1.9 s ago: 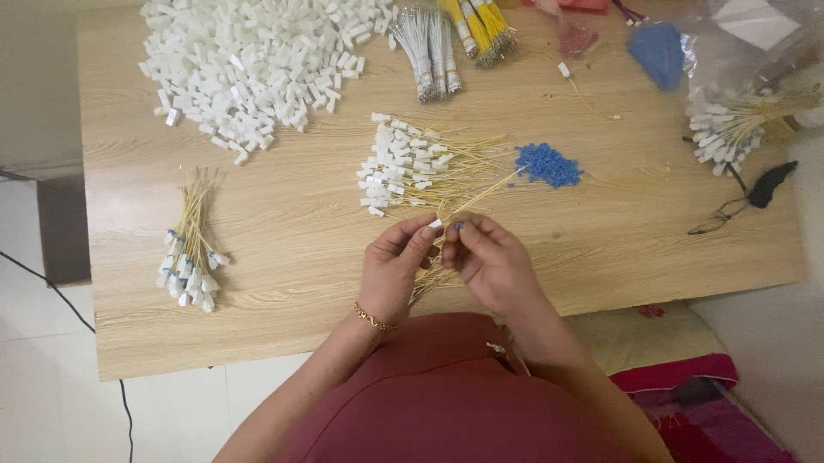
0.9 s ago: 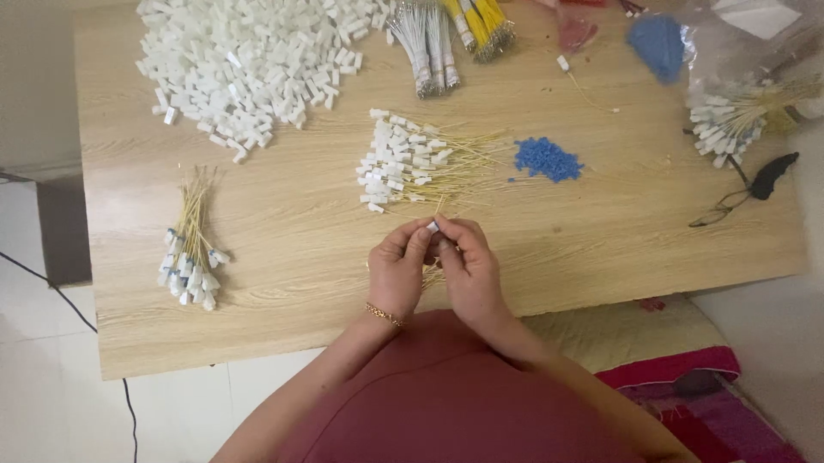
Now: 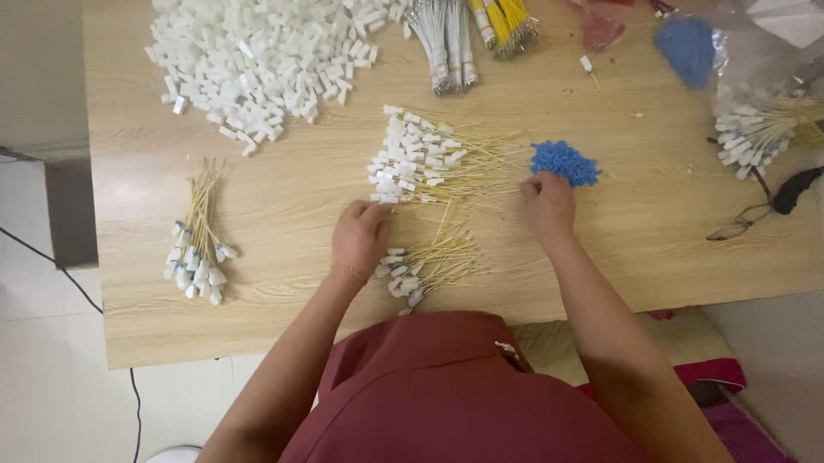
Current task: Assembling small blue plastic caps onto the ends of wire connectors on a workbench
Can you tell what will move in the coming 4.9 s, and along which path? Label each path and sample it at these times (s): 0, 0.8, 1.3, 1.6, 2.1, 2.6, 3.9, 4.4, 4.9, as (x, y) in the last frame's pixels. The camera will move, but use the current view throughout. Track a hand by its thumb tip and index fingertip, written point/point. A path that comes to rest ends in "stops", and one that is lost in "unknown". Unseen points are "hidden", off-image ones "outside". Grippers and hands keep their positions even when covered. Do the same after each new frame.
yellow wire with white connector: (390, 207) (407, 236) (435, 255) (438, 251) (438, 245) (443, 244) hidden hidden hidden
yellow wire with white connector: hidden hidden hidden hidden hidden hidden hidden (395, 197) (375, 206)
left hand: (387, 221)/(391, 208) (405, 241)/(408, 228) (434, 257)/(431, 238) (433, 249)/(429, 233) (432, 244)/(428, 235) (439, 245)/(434, 236) (394, 209)/(397, 198) (402, 204)/(404, 190) (362, 203)/(372, 201)
right hand: (523, 185)/(528, 185) (447, 233)/(443, 228) (443, 236)/(440, 240) (441, 233)/(438, 240) (442, 239)/(439, 229) (447, 239)/(446, 229) (564, 207)/(565, 197) (547, 194)/(545, 186) (548, 196)/(544, 186)

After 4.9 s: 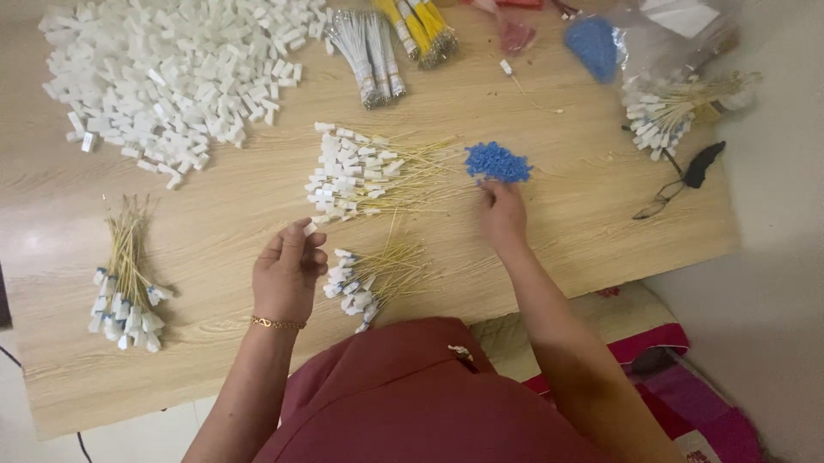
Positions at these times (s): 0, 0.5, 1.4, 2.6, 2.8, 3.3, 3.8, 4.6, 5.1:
yellow wire with white connector: (312, 228) (350, 237) (372, 244) (371, 240) (372, 241) (343, 265) hidden hidden hidden
bunch of capped yellow wires: (371, 278) (371, 278) (371, 278) (371, 278) (371, 278) (371, 278) (369, 278) (312, 304) (117, 288)
left hand: (297, 226)/(308, 222) (348, 245)/(351, 236) (364, 246)/(372, 237) (365, 245)/(372, 235) (366, 245)/(372, 237) (346, 243)/(348, 239) (371, 278)/(370, 252) (346, 299)/(343, 275) (146, 265)/(115, 262)
right hand: (487, 196)/(483, 186) (482, 181)/(483, 183) (381, 234)/(381, 242) (374, 244)/(374, 246) (388, 253)/(378, 242) (400, 253)/(398, 247) (402, 306)/(401, 308) (394, 309)/(386, 303) (389, 312)/(388, 307)

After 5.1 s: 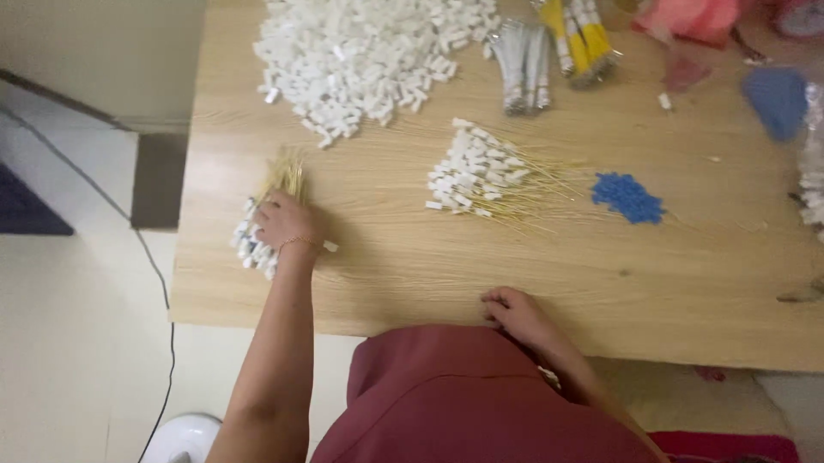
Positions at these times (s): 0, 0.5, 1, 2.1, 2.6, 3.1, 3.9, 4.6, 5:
yellow wire with white connector: hidden hidden (465, 214) (449, 238) (456, 244) (462, 245) (497, 243) stops
left hand: (297, 203)/(276, 193) (460, 208)/(467, 194) (457, 223)/(462, 212) (437, 235)/(448, 232) (446, 241)/(457, 237) (451, 245)/(458, 238) (484, 243)/(494, 235) (486, 246)/(498, 236) (497, 249)/(508, 239)
right hand: (484, 309)/(482, 305) (626, 225)/(637, 208) (622, 240)/(619, 226) (591, 229)/(594, 222) (568, 226)/(572, 225) (560, 222)/(567, 229) (507, 241)/(506, 236) (516, 239)/(511, 231) (506, 244)/(508, 235)

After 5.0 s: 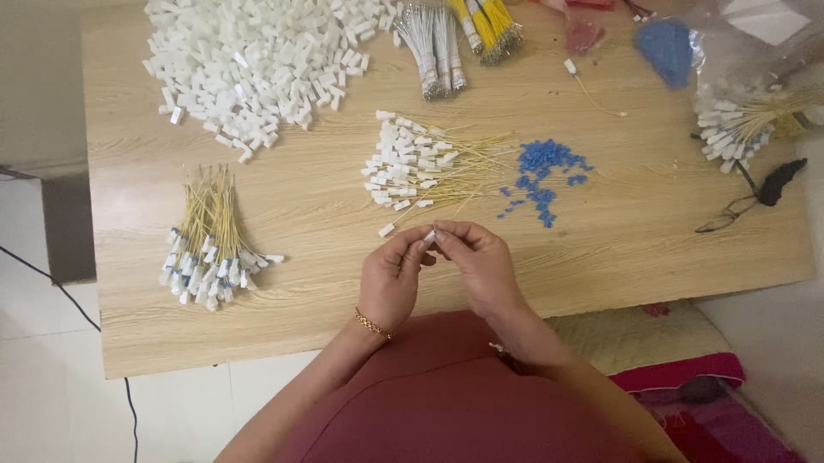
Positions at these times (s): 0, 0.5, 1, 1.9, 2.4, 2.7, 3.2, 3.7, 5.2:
yellow wire with white connector: (430, 237) (428, 235) (434, 239) (434, 239) (435, 240) (439, 242) (430, 246) (407, 265) hidden
yellow wire with white connector: (388, 230) (388, 230) (388, 230) (388, 230) (388, 230) (388, 230) (388, 230) (388, 230) (422, 249)
small blue cap: (434, 231) (433, 230) (439, 235) (438, 235) (439, 235) (443, 236) (433, 243) (410, 264) hidden
left hand: (425, 241)/(434, 229) (416, 238)/(428, 228) (424, 244)/(432, 233) (426, 244)/(433, 232) (429, 245)/(437, 233) (432, 246)/(439, 234) (420, 246)/(429, 237) (405, 265)/(409, 261) (424, 259)/(430, 239)
right hand: (433, 235)/(434, 225) (440, 243)/(433, 220) (440, 244)/(440, 230) (440, 237)/(443, 232) (445, 237)/(444, 235) (449, 238)/(445, 237) (442, 255)/(434, 234) (500, 230)/(504, 227) (429, 246)/(433, 239)

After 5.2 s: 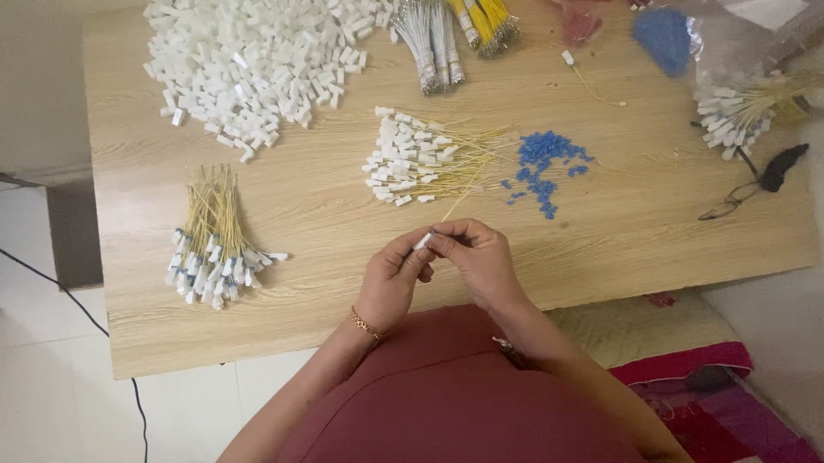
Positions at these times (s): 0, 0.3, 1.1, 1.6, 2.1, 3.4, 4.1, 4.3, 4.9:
yellow wire with white connector: (424, 240) (425, 237) (393, 252) hidden hidden hidden hidden hidden hidden
yellow wire with white connector: (404, 201) (404, 201) (404, 201) (409, 192) (427, 211) (434, 230) hidden hidden hidden
yellow wire with white connector: (426, 198) (426, 198) (426, 198) (426, 198) (426, 198) (426, 198) (426, 198) (426, 198) (418, 182)
small blue cap: hidden hidden hidden hidden (455, 217) (435, 228) hidden hidden hidden
left hand: (426, 249)/(431, 229) (421, 243)/(431, 225) (392, 258)/(395, 246) (425, 208)/(424, 194) (426, 221)/(422, 213) (432, 239)/(433, 225) (389, 229)/(391, 214) (399, 211)/(395, 198) (412, 212)/(406, 207)
right hand: (430, 236)/(434, 229) (432, 242)/(430, 231) (508, 212)/(511, 203) (507, 209)/(513, 210) (456, 221)/(453, 212) (441, 243)/(434, 224) (513, 198)/(515, 190) (512, 194)/(514, 196) (472, 218)/(468, 210)

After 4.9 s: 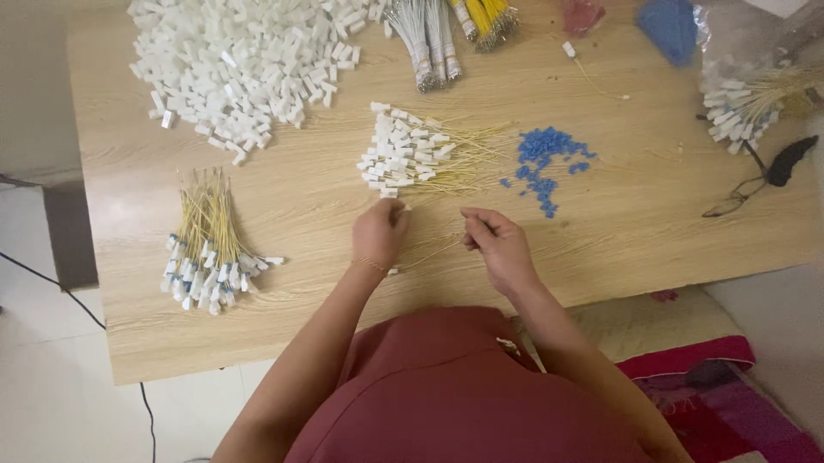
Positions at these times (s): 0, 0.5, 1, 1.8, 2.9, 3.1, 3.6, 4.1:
yellow wire with white connector: (407, 207) (409, 258) (419, 260) (418, 268) (436, 282) (438, 260) hidden hidden
yellow wire with white connector: hidden (378, 204) (378, 204) (378, 204) (378, 204) (378, 204) (378, 204) (387, 221)
left hand: (409, 215)/(403, 210) (412, 252)/(408, 242) (418, 240)/(418, 223) (419, 241)/(417, 226) (427, 243)/(421, 238) (423, 251)/(417, 244) (378, 230)/(375, 216) (393, 227)/(391, 216)
right hand: (470, 222)/(466, 214) (447, 232)/(445, 222) (442, 239)/(437, 231) (431, 241)/(432, 229) (434, 250)/(427, 230) (435, 256)/(425, 240) (519, 192)/(522, 187) (492, 203)/(492, 204)

